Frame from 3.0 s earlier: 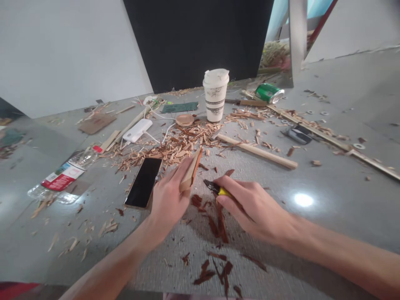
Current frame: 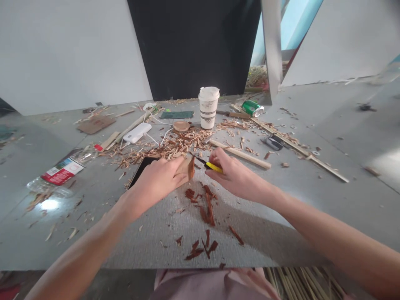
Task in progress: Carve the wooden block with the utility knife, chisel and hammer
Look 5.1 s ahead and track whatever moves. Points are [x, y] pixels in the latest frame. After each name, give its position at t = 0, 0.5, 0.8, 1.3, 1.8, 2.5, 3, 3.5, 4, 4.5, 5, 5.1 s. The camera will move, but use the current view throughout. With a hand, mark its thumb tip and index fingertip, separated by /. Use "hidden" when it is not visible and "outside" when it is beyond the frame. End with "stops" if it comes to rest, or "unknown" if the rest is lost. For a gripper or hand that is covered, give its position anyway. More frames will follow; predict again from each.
wooden block with bark edge: [185, 169] [186, 168] [186, 168] [186, 168] [185, 167] [185, 166] [184, 166] [174, 161] [184, 159] [182, 156] [171, 150] [168, 147]
yellow and black utility knife: [212, 167] [206, 165] [199, 162] [198, 162] [196, 163] [196, 168] [196, 174] [209, 169] [225, 163] [229, 161] [210, 176] [205, 192]
left hand: [181, 174]/[182, 165] [180, 174]/[179, 168] [180, 173]/[179, 172] [180, 173]/[179, 172] [181, 173]/[179, 173] [178, 172]/[178, 172] [178, 172]/[178, 171] [171, 163]/[169, 163] [178, 160]/[178, 154] [178, 159]/[177, 156] [170, 152]/[165, 149] [167, 149]/[163, 147]
right hand: [207, 169]/[209, 164] [215, 174]/[203, 163] [217, 180]/[199, 164] [216, 183]/[200, 164] [214, 183]/[198, 164] [212, 185]/[197, 169] [213, 188]/[199, 178] unknown

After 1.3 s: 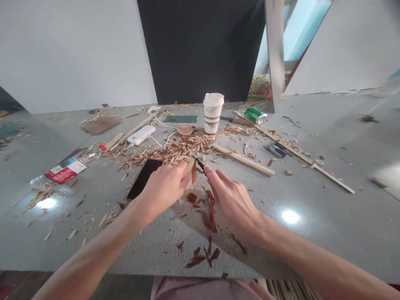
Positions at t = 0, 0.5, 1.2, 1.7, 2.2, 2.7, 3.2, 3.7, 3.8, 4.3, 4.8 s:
wooden block with bark edge: [190, 172] [189, 171] [189, 170] [188, 170] [179, 165] [188, 162] [186, 160] [176, 153] [173, 150] [158, 144] [149, 139]
yellow and black utility knife: [202, 167] [200, 167] [200, 172] [200, 178] [213, 174] [230, 169] [233, 167] [213, 180] [209, 197] [217, 156] [198, 226]
left hand: [184, 176]/[183, 175] [185, 176]/[182, 176] [182, 176]/[182, 175] [182, 176]/[181, 175] [175, 166]/[174, 166] [183, 163]/[182, 158] [182, 162]/[181, 159] [175, 155]/[170, 152] [172, 152]/[167, 149] [157, 144]/[154, 142] [146, 139]/[143, 139]
right hand: [220, 188]/[204, 169] [218, 188]/[203, 168] [216, 190]/[200, 173] [217, 193]/[203, 182] unknown

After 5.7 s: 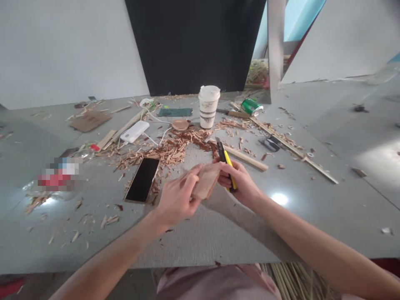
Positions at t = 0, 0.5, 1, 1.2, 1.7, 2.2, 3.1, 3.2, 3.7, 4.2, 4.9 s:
wooden block with bark edge: [206, 181] [214, 199] [186, 179] [187, 182] [195, 190] [187, 181] [204, 213] [191, 178] [200, 188] [195, 183] [222, 212]
yellow and black utility knife: [226, 165] [226, 162] [216, 184] [217, 187] [220, 172] [214, 186] [240, 144] [237, 147] [225, 182] [228, 179] [233, 146]
left hand: [204, 197]/[204, 187] [205, 186]/[202, 182] [180, 167]/[176, 167] [179, 167]/[179, 169] [193, 172]/[194, 179] [183, 165]/[186, 172] [196, 176]/[195, 181] [191, 166]/[192, 171] [201, 172]/[204, 179] [192, 166]/[194, 170] [211, 180]/[213, 192]
right hand: [218, 163]/[215, 164] [216, 170]/[212, 169] [218, 188]/[214, 188] [217, 193]/[215, 192] [218, 181]/[220, 179] [214, 192]/[215, 191] [236, 146]/[238, 155] [239, 147]/[241, 156] [225, 185]/[226, 183] [228, 184]/[230, 187] [232, 145]/[236, 157]

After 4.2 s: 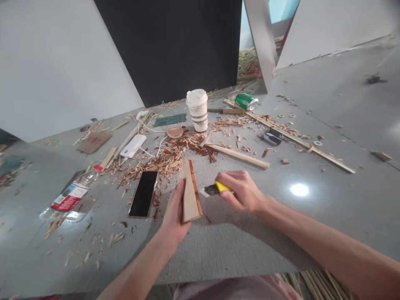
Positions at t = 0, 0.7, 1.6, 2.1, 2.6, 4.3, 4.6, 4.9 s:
wooden block with bark edge: [191, 193] [218, 223] [198, 209] [195, 202] hidden [211, 235] [185, 202] [192, 208]
yellow and black utility knife: [219, 187] [226, 149] [232, 147] [210, 176] [203, 198] [215, 158] [214, 174] [209, 192]
left hand: [184, 177]/[189, 179] [204, 190]/[208, 201] [200, 192]/[204, 206] [194, 189]/[202, 202] unknown
right hand: [218, 194]/[224, 194] [224, 148]/[231, 159] [230, 147]/[237, 159] [210, 171]/[219, 176] [200, 202]/[209, 202] [214, 161]/[222, 168] [212, 179]/[222, 185] [203, 199]/[213, 196]

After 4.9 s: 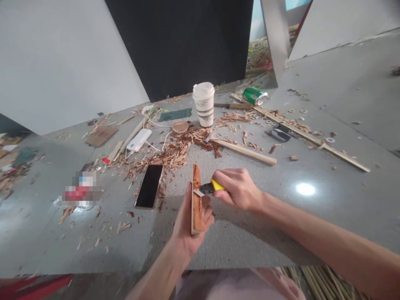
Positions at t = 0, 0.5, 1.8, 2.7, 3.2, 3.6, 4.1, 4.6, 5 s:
wooden block with bark edge: [197, 201] [181, 182] [200, 183] [177, 169] [181, 172] [180, 171] [177, 172] [176, 170] [172, 170]
yellow and black utility knife: [214, 186] [228, 155] [222, 168] [218, 168] [215, 170] [215, 171] [219, 168] [216, 167] [216, 164]
left hand: [194, 181]/[199, 198] [174, 168]/[180, 174] [193, 191]/[191, 191] [181, 169]/[174, 163] [183, 173]/[181, 170] [183, 173]/[179, 170] [183, 173]/[175, 166] [183, 172]/[176, 166] [181, 169]/[173, 166]
right hand: [209, 191]/[218, 190] [221, 150]/[231, 162] [216, 161]/[208, 171] [214, 175]/[224, 179] [214, 178]/[221, 180] [214, 178]/[221, 180] [216, 177]/[223, 179] [215, 174]/[222, 176] [216, 168]/[223, 168]

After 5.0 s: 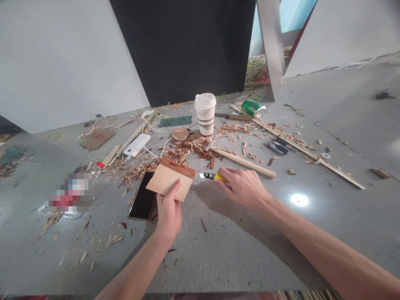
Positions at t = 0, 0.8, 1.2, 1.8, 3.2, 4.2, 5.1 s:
wooden block with bark edge: [171, 180] [189, 188] [189, 189] [191, 189] [192, 189] [194, 187] [198, 191]
yellow and black utility knife: [218, 177] [229, 174] [229, 174] [230, 173] [236, 183] stops
long metal file with wooden handle: [233, 117] [233, 117] [233, 117] [233, 117] [234, 117] [254, 225] [250, 218]
left hand: [181, 180]/[172, 176] [192, 184]/[188, 178] [192, 184]/[189, 178] [192, 185]/[190, 177] [192, 187]/[191, 181] [195, 195]/[194, 192] [204, 205]/[192, 180]
right hand: [216, 179]/[223, 180] [228, 174]/[229, 172] [227, 173]/[230, 173] [228, 173]/[231, 174] [229, 126]/[232, 120] [267, 235]/[263, 250] [256, 242]/[253, 242]

